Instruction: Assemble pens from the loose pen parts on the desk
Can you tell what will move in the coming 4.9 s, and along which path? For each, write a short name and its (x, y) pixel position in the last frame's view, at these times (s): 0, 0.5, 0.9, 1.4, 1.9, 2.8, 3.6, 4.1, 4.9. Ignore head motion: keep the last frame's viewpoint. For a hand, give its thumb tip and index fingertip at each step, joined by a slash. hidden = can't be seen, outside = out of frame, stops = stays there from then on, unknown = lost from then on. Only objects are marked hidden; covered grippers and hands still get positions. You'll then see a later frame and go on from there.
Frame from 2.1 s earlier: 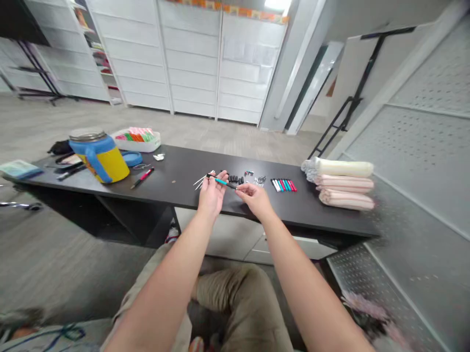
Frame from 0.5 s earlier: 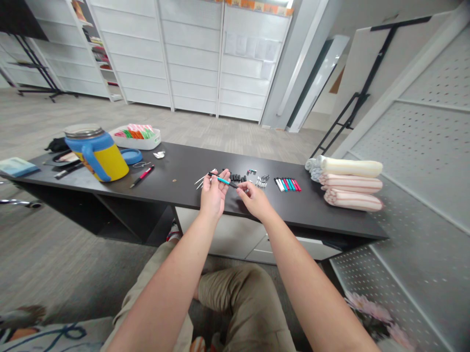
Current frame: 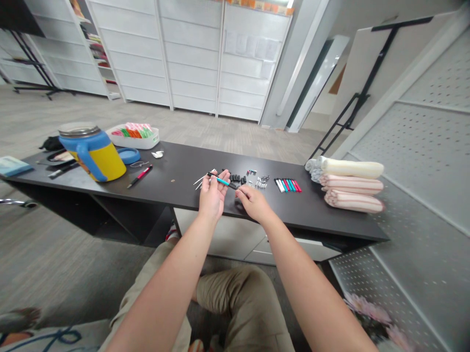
teal pen with black grip: (222, 181) (225, 180) (224, 184) (220, 177) (211, 177) (215, 176) (226, 181) stops
small pen push-button cap: hidden hidden hidden hidden hidden (249, 172) (233, 181) stops
left hand: (215, 175)/(216, 175) (216, 174)/(219, 171) (214, 174)/(217, 174) (218, 173)/(217, 171) (212, 173)/(214, 170) (216, 174)/(220, 172) (222, 185)/(227, 181) stops
right hand: (237, 192)/(237, 199) (239, 189)/(237, 200) (237, 193)/(241, 210) (227, 189)/(228, 204) (253, 169)/(254, 171) (252, 171)/(253, 171) (235, 184)/(235, 183) (235, 183)/(235, 183) (234, 185)/(232, 185)

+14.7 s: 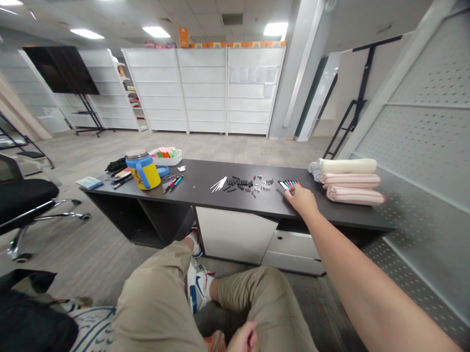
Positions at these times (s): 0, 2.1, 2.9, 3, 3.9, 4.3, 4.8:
white pen barrel with black clip: (284, 186) (266, 188) (259, 190) (258, 190) (239, 180) (237, 181) (235, 185)
thin white ink refill: hidden (219, 177) (217, 180) (216, 180) (251, 181) (249, 179) (279, 172)
left hand: (264, 320)/(267, 321) (204, 213)/(215, 234) (211, 185)/(210, 187) (210, 184)/(209, 187) (241, 184)/(241, 188) (241, 185)/(239, 189) (238, 181)/(238, 184)
right hand: (287, 191)/(290, 192) (270, 196)/(273, 200) (262, 198)/(265, 201) (262, 197)/(265, 201) (245, 186)/(245, 189) (245, 185)/(244, 185) (278, 172)/(273, 178)

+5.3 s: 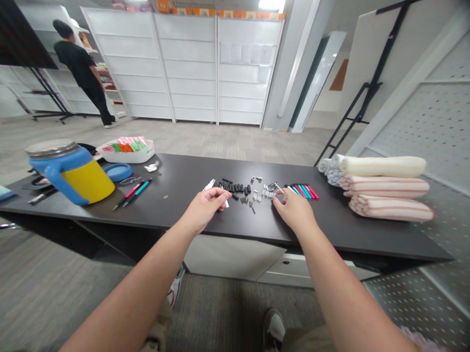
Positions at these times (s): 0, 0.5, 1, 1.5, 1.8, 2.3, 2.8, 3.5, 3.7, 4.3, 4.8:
thin white ink refill: (280, 190) (282, 188) (267, 191) (265, 193) (265, 192) (265, 192) (265, 192) (264, 193) stops
right hand: (275, 198)/(276, 195) (275, 194)/(276, 196) (262, 197)/(263, 198) (262, 198)/(263, 199) (262, 198)/(264, 199) (262, 198)/(264, 199) (262, 198)/(264, 199) (263, 200)/(265, 200) stops

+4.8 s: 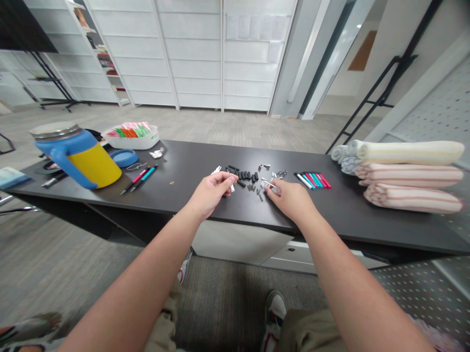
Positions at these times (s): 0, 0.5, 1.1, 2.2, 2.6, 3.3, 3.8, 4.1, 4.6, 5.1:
white pen barrel with black clip: (231, 185) (230, 182) (238, 188) (236, 187) (240, 191) (236, 187) (239, 188) (238, 187) (239, 185) (228, 181)
thin white ink refill: (270, 184) (247, 198) (245, 201) (259, 189) (269, 178) (250, 291) (238, 268) (243, 269) (226, 285) (228, 263)
small white plastic pen insert: hidden hidden hidden (248, 188) (249, 225) hidden hidden hidden hidden hidden
left hand: (236, 179)/(237, 180) (238, 181)/(230, 163) (243, 189)/(242, 170) (243, 188)/(238, 187) (248, 193)/(243, 192) (243, 187)/(237, 187) (243, 187)/(239, 189) (243, 185)/(239, 188) (241, 182)/(239, 184) (232, 181)/(238, 180)
right hand: (267, 189)/(271, 190) (244, 200)/(245, 198) (242, 202)/(245, 201) (250, 190)/(253, 192) (256, 183)/(259, 190) (250, 295)/(250, 294) (237, 279)/(241, 275) (240, 279)/(241, 275) (229, 294)/(231, 291) (220, 283)/(217, 285)

